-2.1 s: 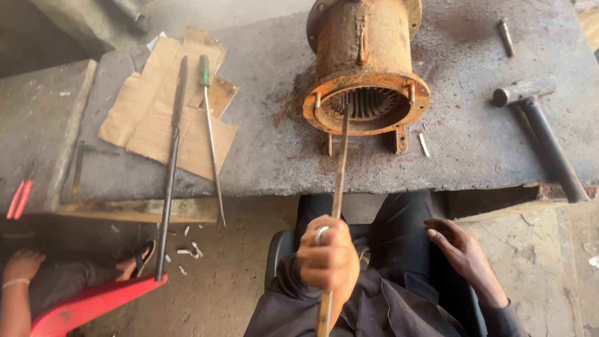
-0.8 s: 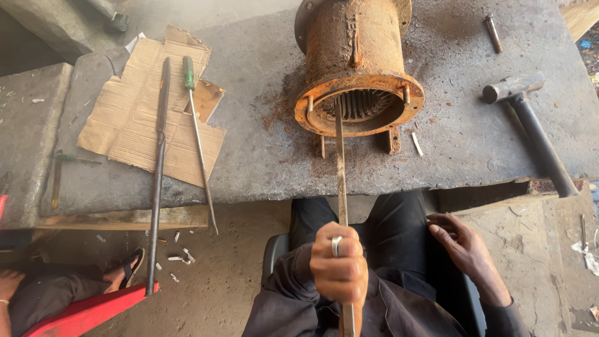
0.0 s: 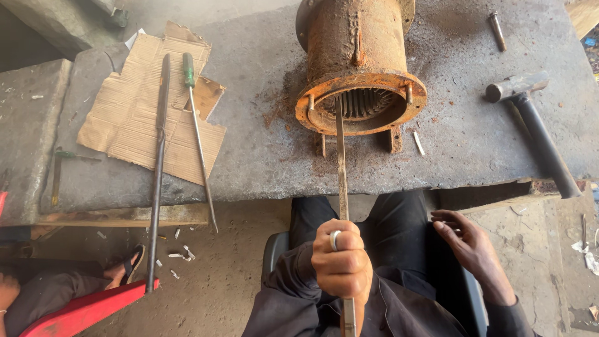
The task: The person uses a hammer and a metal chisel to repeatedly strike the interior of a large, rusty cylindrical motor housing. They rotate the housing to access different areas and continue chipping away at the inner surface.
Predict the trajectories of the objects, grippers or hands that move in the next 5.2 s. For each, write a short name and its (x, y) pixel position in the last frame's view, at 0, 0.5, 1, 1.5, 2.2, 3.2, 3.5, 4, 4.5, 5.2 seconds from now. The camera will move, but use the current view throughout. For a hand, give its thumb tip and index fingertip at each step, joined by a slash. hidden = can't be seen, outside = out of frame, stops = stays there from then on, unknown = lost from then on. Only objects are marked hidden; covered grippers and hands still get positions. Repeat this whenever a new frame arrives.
long flat metal chisel: (343, 215) (348, 230) (364, 230) (372, 221) (374, 227) (373, 218) (371, 212) (376, 200) (371, 194) (376, 197)
short sledge hammer with dark handle: (526, 108) (524, 113) (516, 125) outside outside outside outside outside outside outside
left hand: (383, 273)/(359, 272) (387, 277)/(361, 258) (395, 300)/(379, 248) (392, 262)/(390, 229) (402, 271)/(400, 232) (394, 263)/(397, 225) (395, 272)/(396, 219) (398, 247)/(396, 207) (391, 236)/(389, 202) (395, 248)/(400, 203)
right hand: (438, 224)/(435, 213) (508, 123)/(549, 114) (524, 109)/(525, 127) outside outside (468, 328)/(481, 311) (465, 336)/(472, 330) (449, 336)/(455, 321) (440, 303)/(448, 288) (474, 320)/(511, 311)

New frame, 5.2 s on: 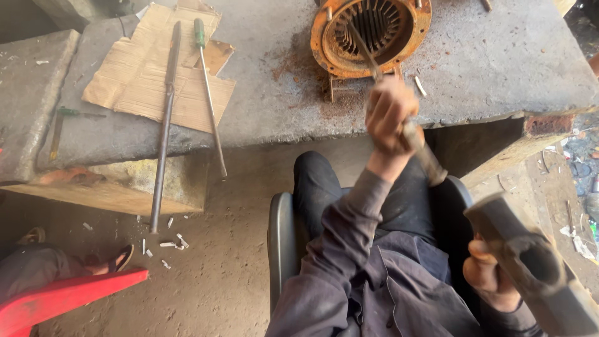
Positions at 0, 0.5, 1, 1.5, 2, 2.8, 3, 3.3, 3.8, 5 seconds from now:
long flat metal chisel: (390, 98) (386, 105) (383, 104) (385, 104) (383, 103) (377, 99) stops
short sledge hammer with dark handle: (529, 262) (483, 274) (454, 239) (479, 260) (460, 257) (433, 225) (455, 250) (450, 247) (427, 236) (413, 235)
left hand: (412, 134)/(411, 112) (405, 136)/(406, 123) (409, 134)/(407, 121) (410, 137)/(402, 124) (403, 137)/(396, 123) (396, 128)/(393, 117) (398, 124)/(391, 117) (395, 121)/(389, 115) (390, 117)/(383, 116) (384, 123)/(380, 111)
right hand: (483, 245)/(517, 229) (444, 245)/(471, 233) (426, 230)/(446, 216) (432, 229)/(459, 213) (429, 231)/(446, 214) (415, 224)/(439, 206) (417, 224)/(442, 210) (416, 222)/(437, 207) (411, 219)/(428, 205) (412, 213)/(422, 202)

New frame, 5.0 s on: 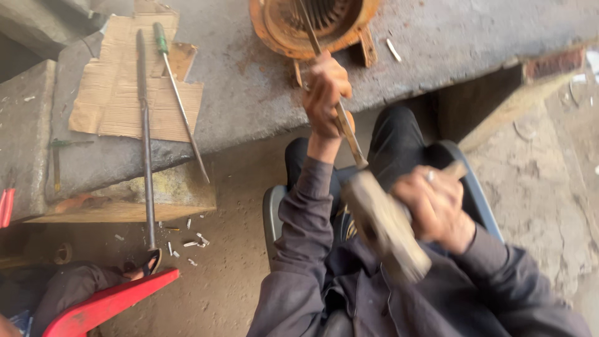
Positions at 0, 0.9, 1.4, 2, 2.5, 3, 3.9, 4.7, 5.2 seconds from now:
long flat metal chisel: (328, 82) (329, 80) (329, 76) (330, 71) (329, 65) (344, 89) (374, 121) (373, 113) (369, 113)
short sledge hammer with dark handle: (393, 223) (383, 207) (403, 212) (398, 200) (401, 208) (486, 185) (547, 177) (544, 188) (541, 188)
left hand: (340, 110)/(343, 93) (339, 97)/(340, 91) (345, 90)/(342, 85) (344, 91)/(340, 82) (343, 83)/(339, 76) (373, 97)/(379, 100) (432, 165)/(403, 143) (422, 179)/(394, 139) (420, 174)/(391, 134)
right hand: (391, 198)/(398, 187) (383, 192)/(396, 181) (388, 185)/(403, 174) (387, 178)/(402, 167) (385, 178)/(400, 163) (440, 173)/(446, 175) (517, 206)/(514, 188) (501, 199)/(508, 186) (498, 202)/(505, 187)

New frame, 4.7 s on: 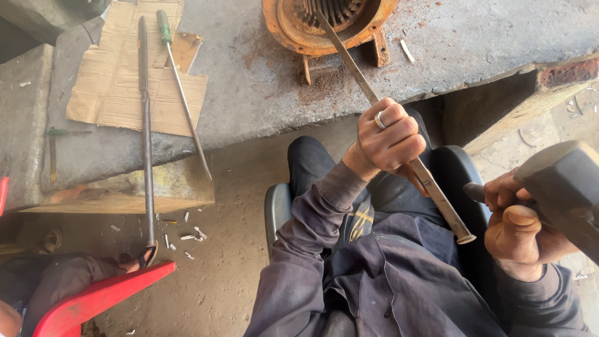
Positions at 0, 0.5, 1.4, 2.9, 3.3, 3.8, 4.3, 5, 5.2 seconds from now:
long flat metal chisel: (387, 117) (383, 116) (389, 93) (382, 83) (383, 72) (384, 69) (397, 63) (370, 67) (373, 63)
short sledge hammer with dark handle: (560, 201) (557, 202) (530, 261) (514, 218) (517, 206) (535, 240) (546, 219) (516, 244) (481, 196)
left hand: (436, 187)/(406, 144) (434, 183)/(404, 139) (428, 147)/(406, 107) (413, 134)/(395, 96) (414, 118)/(396, 83) (420, 111)/(401, 79) (433, 104)/(411, 75) (399, 110)/(386, 78) (397, 109)/(386, 76)
right hand: (515, 210)/(521, 197) (512, 214)/(518, 199) (468, 212)/(482, 207) (468, 198)/(482, 193) (483, 199)/(491, 189) (470, 191)/(474, 185) (499, 190)/(506, 185) (458, 191)/(477, 178) (459, 190)/(475, 180)

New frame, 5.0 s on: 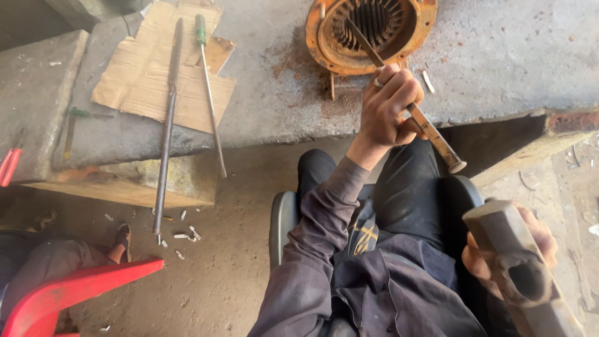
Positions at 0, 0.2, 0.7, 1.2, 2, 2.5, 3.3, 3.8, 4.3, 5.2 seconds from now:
long flat metal chisel: (399, 90) (401, 86) (399, 83) (396, 82) (390, 75) (390, 74) (391, 79) (393, 81) (391, 70) (371, 129)
short sledge hammer with dark handle: (519, 273) (488, 224) (546, 267) (524, 263) (472, 215) (490, 243) (474, 202) (488, 224) (491, 215) (546, 215)
left hand: (423, 131)/(411, 102) (421, 130)/(410, 100) (422, 127)/(411, 98) (414, 123)/(405, 98) (407, 119)/(400, 91) (404, 118)/(400, 91) (404, 115)/(398, 85) (402, 112)/(395, 85) (402, 102)/(394, 75) (397, 165)/(397, 153)
right hand: (466, 217)/(486, 206) (467, 216)/(484, 208) (488, 227)/(489, 218) (465, 219)/(473, 213) (441, 218)/(446, 209) (440, 215)/(448, 206) (443, 208)/(461, 195) (445, 200)/(463, 189) (443, 191)/(458, 182) (547, 207)/(530, 210)

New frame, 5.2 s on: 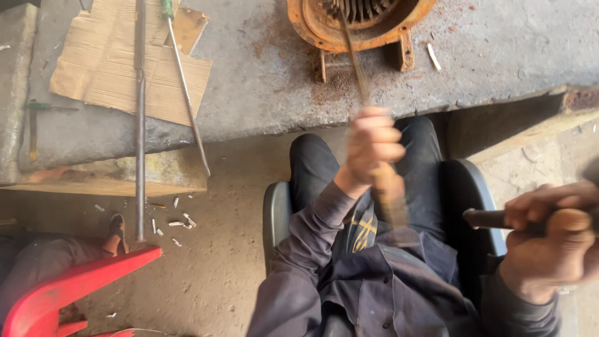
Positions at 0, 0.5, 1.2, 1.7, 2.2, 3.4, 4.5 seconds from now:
long flat metal chisel: (370, 124) (343, 130) (338, 121) (340, 125) (340, 120) (343, 104) (338, 92)
short sledge hammer with dark handle: (566, 217) (549, 245) (376, 242) (368, 279) (354, 274) (363, 270) (353, 209)
left hand: (399, 167)/(399, 149) (349, 171)/(359, 154) (341, 177)/(353, 149) (345, 179)/(358, 150) (346, 168)/(358, 146) (351, 138)/(360, 130) (341, 126)/(351, 104)
right hand: (569, 210)/(547, 210) (517, 246)/(535, 224) (385, 256)/(376, 229) (367, 294)/(360, 262) (355, 287)/(353, 267) (361, 271)/(361, 254) (355, 239)/(346, 221)

